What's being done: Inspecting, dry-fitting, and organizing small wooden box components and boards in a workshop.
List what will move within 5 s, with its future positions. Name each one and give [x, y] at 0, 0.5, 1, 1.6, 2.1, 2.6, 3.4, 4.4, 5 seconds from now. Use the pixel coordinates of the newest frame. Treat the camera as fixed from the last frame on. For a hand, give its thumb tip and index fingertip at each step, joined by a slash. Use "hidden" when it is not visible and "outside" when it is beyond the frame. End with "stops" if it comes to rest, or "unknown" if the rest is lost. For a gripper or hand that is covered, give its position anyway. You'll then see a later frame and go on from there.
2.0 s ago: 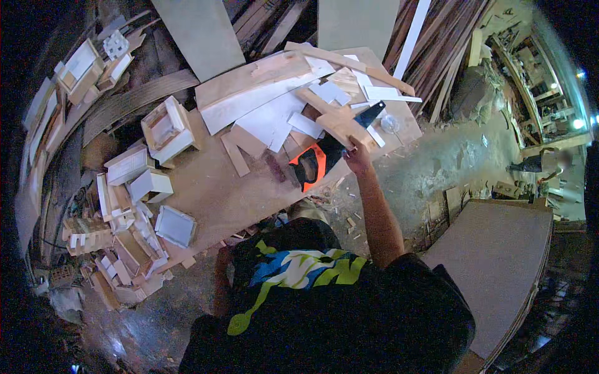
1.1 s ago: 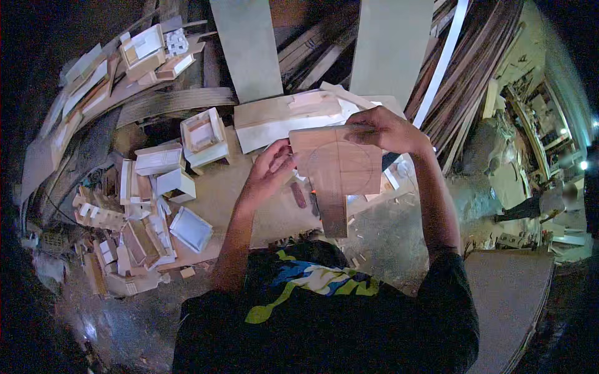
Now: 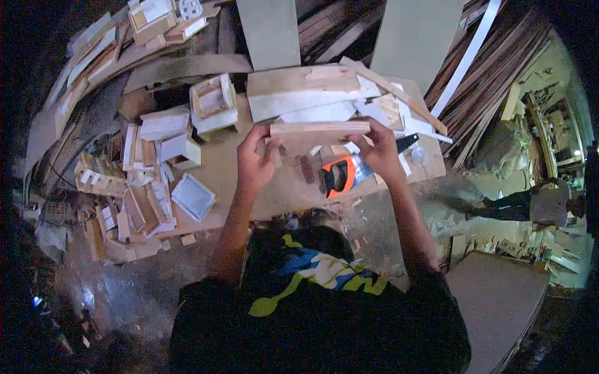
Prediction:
T-shaped brown plywood piece: [319, 131] [279, 153] [261, 184] [269, 191] [266, 195] [288, 158] [293, 171] [295, 177] [275, 183]
left hand: [278, 136]/[274, 129] [245, 160]/[244, 159] [236, 202]/[234, 200] [241, 190]/[255, 188] [228, 183]/[236, 177] [250, 175]/[256, 166] [270, 160]/[272, 157] [282, 169]/[282, 166] [279, 173]/[286, 167]
right hand: [348, 137]/[348, 125] [336, 140]/[336, 134] [328, 184]/[329, 183] [316, 206]/[313, 189] [350, 197]/[332, 191] [328, 181]/[323, 170] [330, 187]/[327, 170] [327, 185]/[323, 178] [328, 184]/[322, 182]

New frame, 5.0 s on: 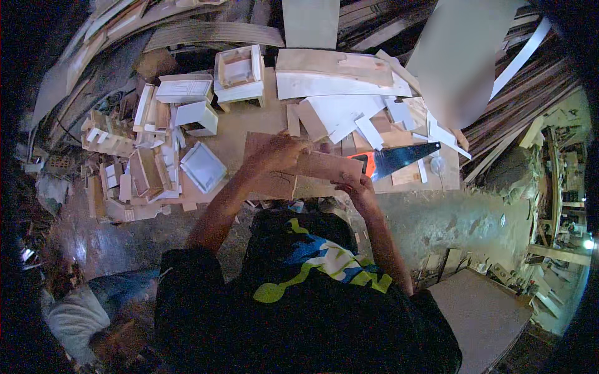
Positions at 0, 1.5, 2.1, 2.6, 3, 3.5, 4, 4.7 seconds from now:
T-shaped brown plywood piece: [292, 165] [306, 167] [352, 186] [365, 173] [390, 158] [401, 144] [403, 137] [404, 169]
left hand: [298, 155]/[306, 150] [245, 150]/[254, 155] [322, 175]/[321, 171] [340, 163]/[332, 157] [366, 145]/[360, 142] [381, 133]/[371, 127] [381, 125]/[373, 121] [387, 161]/[375, 150]
right hand: [347, 176]/[340, 172] [377, 169]/[369, 162] unknown

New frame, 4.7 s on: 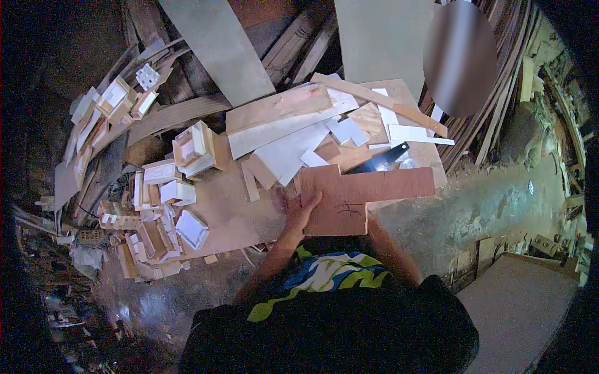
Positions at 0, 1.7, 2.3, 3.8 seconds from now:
T-shaped brown plywood piece: [348, 194] [340, 190] [336, 181] [301, 184]
left hand: [321, 193]/[314, 185] [310, 193]/[308, 187] [306, 185]/[305, 178] [268, 192]/[269, 190]

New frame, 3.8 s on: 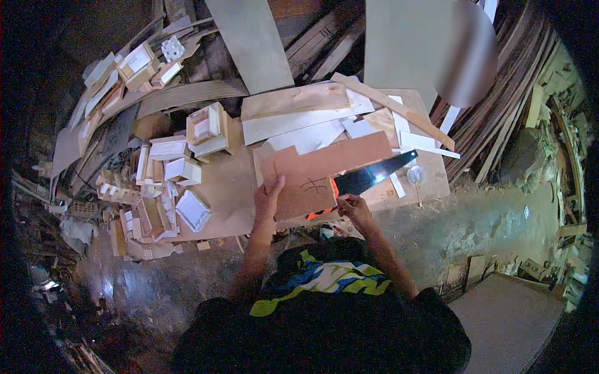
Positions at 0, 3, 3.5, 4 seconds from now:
T-shaped brown plywood piece: [314, 176] hidden [290, 144] [301, 139]
hand saw with orange and black handle: [360, 180] [384, 152] [436, 221] [392, 327]
right hand: [340, 200]/[338, 202] [335, 173]/[356, 162] [430, 278]/[467, 259] [404, 322]/[403, 324]

